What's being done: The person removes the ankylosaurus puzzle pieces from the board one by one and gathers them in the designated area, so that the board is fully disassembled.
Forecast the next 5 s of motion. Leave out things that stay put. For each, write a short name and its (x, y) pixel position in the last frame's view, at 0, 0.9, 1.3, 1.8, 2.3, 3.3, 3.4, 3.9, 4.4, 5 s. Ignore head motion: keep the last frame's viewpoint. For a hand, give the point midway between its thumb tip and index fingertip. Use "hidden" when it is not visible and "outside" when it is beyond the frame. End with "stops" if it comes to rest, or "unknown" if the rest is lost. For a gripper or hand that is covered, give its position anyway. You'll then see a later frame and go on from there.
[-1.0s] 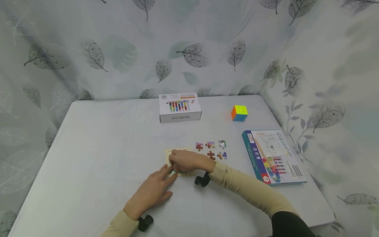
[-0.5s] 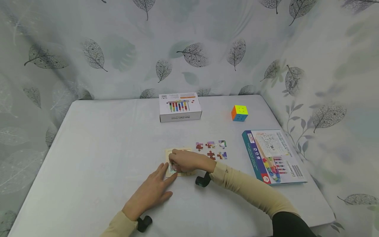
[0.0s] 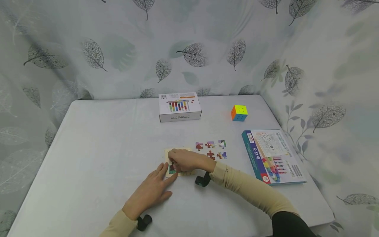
dark green and red corner puzzle piece: (172, 169) (174, 167) (190, 160) (201, 168) (200, 169) hidden hidden hidden hidden hidden
right hand: (175, 166) (174, 165) (192, 159) (201, 165) (200, 165) (183, 169) stops

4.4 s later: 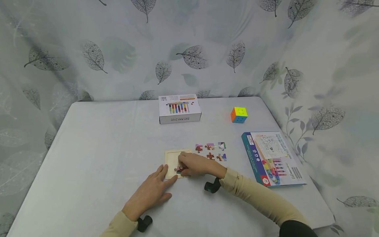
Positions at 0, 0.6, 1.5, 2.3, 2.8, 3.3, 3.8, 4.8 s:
red and white edge puzzle piece: (179, 170) (180, 167) (210, 168) stops
right hand: (183, 171) (184, 169) (210, 167) (214, 170) (210, 166) (190, 169) stops

